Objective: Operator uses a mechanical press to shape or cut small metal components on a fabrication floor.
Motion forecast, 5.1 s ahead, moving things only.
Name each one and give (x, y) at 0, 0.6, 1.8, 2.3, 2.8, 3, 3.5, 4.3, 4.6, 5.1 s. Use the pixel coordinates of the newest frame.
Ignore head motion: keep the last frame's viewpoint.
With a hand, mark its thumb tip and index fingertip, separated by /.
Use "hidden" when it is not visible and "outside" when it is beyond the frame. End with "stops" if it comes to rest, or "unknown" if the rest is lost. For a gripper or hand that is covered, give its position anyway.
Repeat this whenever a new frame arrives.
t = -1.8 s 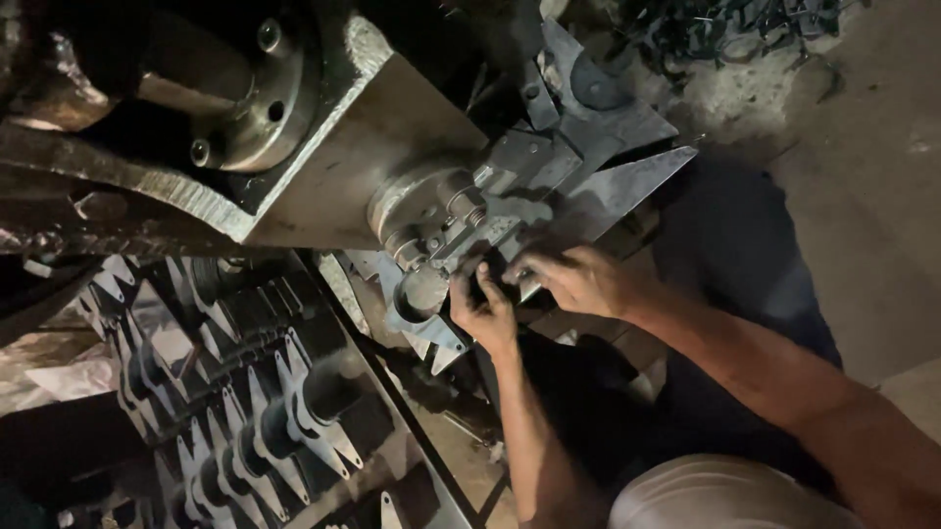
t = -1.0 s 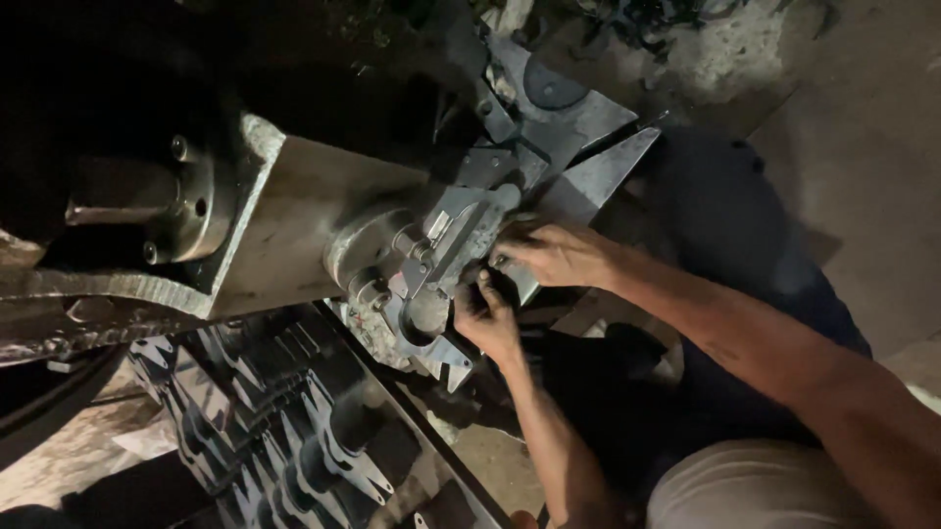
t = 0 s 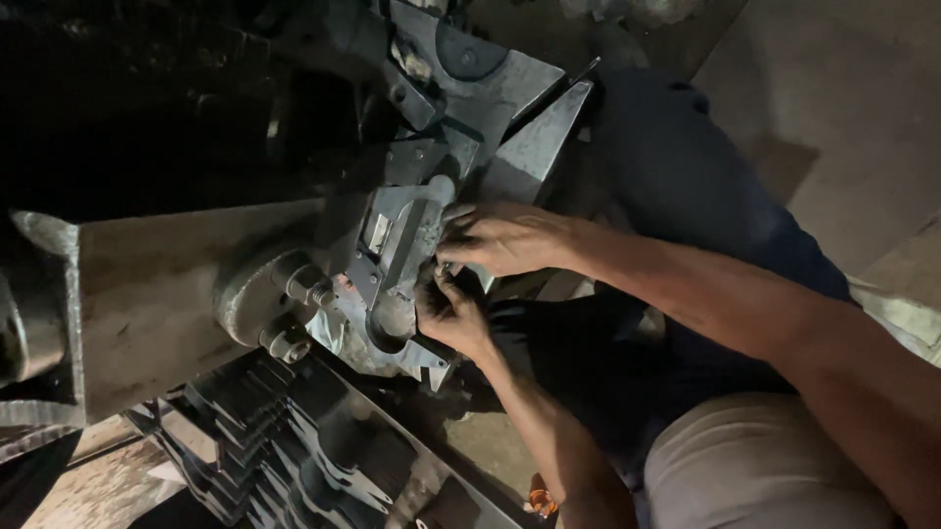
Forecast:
notched steel bracket plate: (425, 235) (425, 242) (428, 210) (434, 209) (439, 214) (438, 207) (609, 45) hidden hidden hidden
notched steel bracket plate: (376, 347) (376, 347) (376, 347) (376, 347) (376, 347) (373, 311) (373, 319) (398, 283) (385, 298) (384, 294)
left hand: (436, 268)/(434, 263) (438, 268)/(435, 262) (439, 258)/(404, 259) (428, 254)/(412, 261) (428, 272)/(408, 282) (376, 312)/(365, 331) (365, 323)/(358, 329) (430, 264)/(449, 271) (429, 288)/(433, 282) (441, 281)/(446, 280)
right hand: (475, 258)/(441, 254) (476, 250)/(444, 249) (481, 202)/(445, 180) (470, 180)/(458, 158) (454, 202)/(453, 161) (461, 190)/(458, 158) (590, 44)/(596, 25) (460, 250)/(474, 253) (453, 251)/(468, 255) (442, 253)/(463, 263)

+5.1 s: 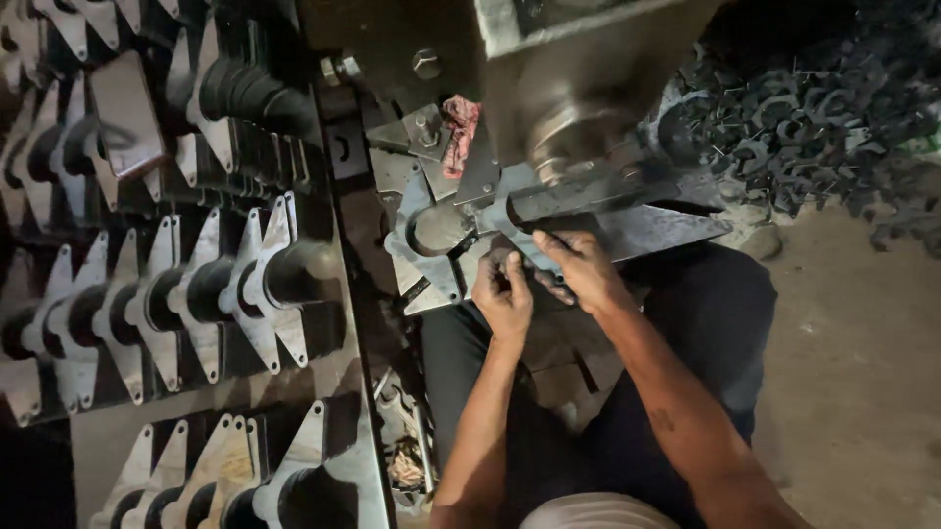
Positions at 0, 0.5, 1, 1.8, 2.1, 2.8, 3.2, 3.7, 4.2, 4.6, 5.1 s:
notched steel bracket plate: (500, 216) (563, 218) (542, 202) (550, 203) (550, 204) (590, 175) (562, 179) (569, 183) (568, 197) (627, 185) hidden
notched steel bracket plate: (398, 242) (398, 242) (398, 242) (398, 242) (398, 242) (398, 242) (398, 242) (398, 242) (398, 242) (421, 221) (421, 231)
left hand: (512, 254)/(513, 257) (529, 241)/(521, 211) (511, 239)/(509, 230) (529, 252)/(531, 248) (531, 249)/(529, 246) (559, 221)/(565, 193) (516, 229)/(484, 206) (513, 222)/(509, 218) (507, 224)/(502, 221) (413, 227)/(370, 225) (414, 215)/(389, 221)
right hand: (541, 234)/(539, 256) (593, 218)/(587, 233) (568, 253)/(559, 251) (553, 248)/(539, 233) (548, 249)/(538, 234) (595, 216)/(610, 189) (591, 222)/(597, 192) (599, 206)/(606, 187) (589, 207)/(609, 181) (640, 200)/(644, 193) (558, 255)/(566, 269)

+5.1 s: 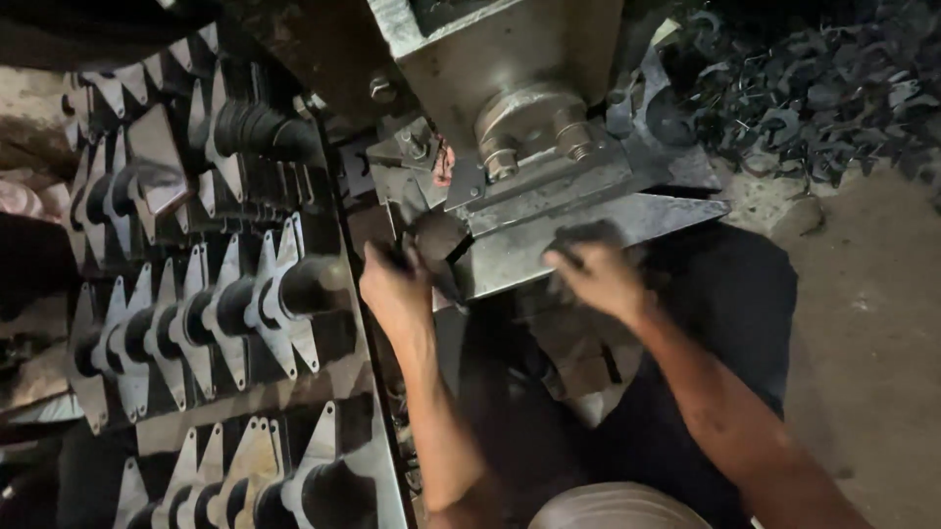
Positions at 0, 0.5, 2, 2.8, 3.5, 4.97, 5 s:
notched steel bracket plate: (416, 253) (493, 235) (523, 217) (507, 216) (507, 212) (522, 202) (522, 200)
left hand: (407, 239)/(387, 247) (498, 249)/(503, 260) (498, 248)/(492, 225) (518, 260)/(516, 252) (521, 251)/(519, 248) (495, 236)/(475, 236) (496, 235)/(475, 235)
right hand: (552, 256)/(567, 268) (531, 258)/(530, 272) (578, 205)/(560, 213) (543, 247)/(530, 226) (541, 243)/(531, 226) (559, 207)/(567, 189) (559, 208)/(568, 190)

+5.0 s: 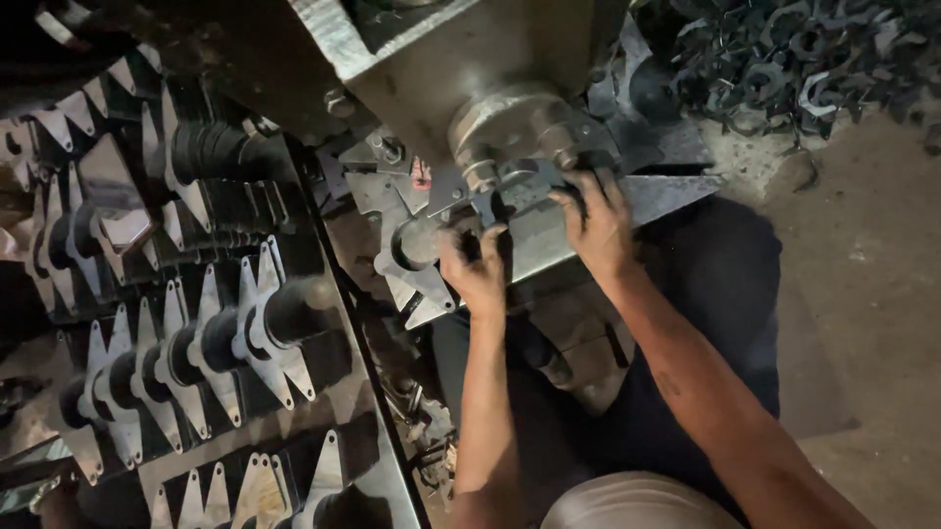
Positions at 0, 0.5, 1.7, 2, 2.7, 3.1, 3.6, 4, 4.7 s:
notched steel bracket plate: (519, 188) (518, 188) (516, 195) (733, 85) hidden hidden hidden hidden hidden
notched steel bracket plate: (387, 262) (387, 262) (402, 247) (395, 252) (426, 239) (484, 227) (475, 223) (479, 224) (521, 198)
left hand: (491, 225)/(469, 226) (490, 224)/(472, 225) (400, 242)/(365, 249) (373, 247)/(363, 260) (423, 256)/(413, 263) (483, 232)/(484, 243) (482, 247)/(480, 246) (483, 252)/(483, 251) (486, 219)/(482, 213)
right hand: (559, 193)/(568, 174) (561, 187)/(570, 173) (574, 196)/(577, 182) (732, 103)/(728, 115) (527, 274)/(543, 269) (534, 254)/(528, 264) (523, 236)/(520, 249) (524, 228)/(518, 241) (586, 189)/(579, 202)

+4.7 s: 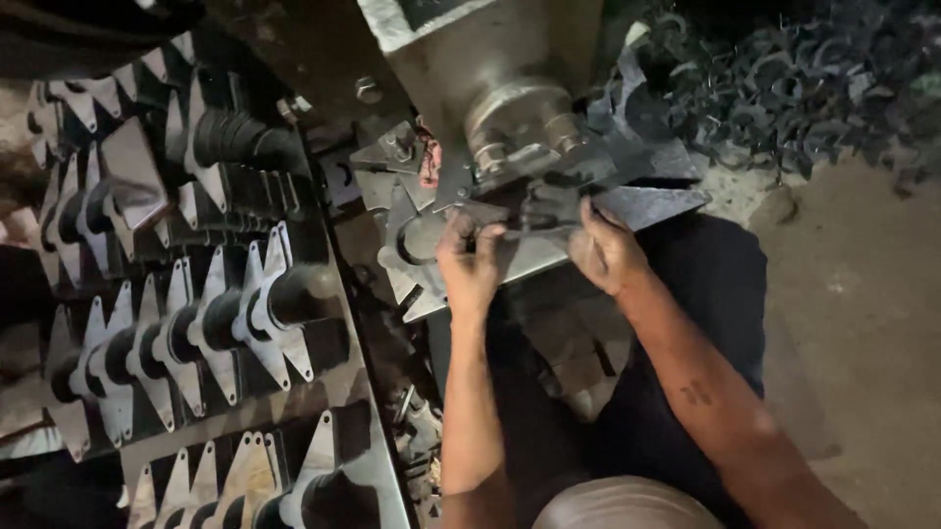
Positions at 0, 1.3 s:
notched steel bracket plate: (529, 210) (510, 213)
left hand: (496, 227)/(492, 222) (514, 248)/(509, 245)
right hand: (590, 204)/(583, 217) (552, 241)/(547, 218)

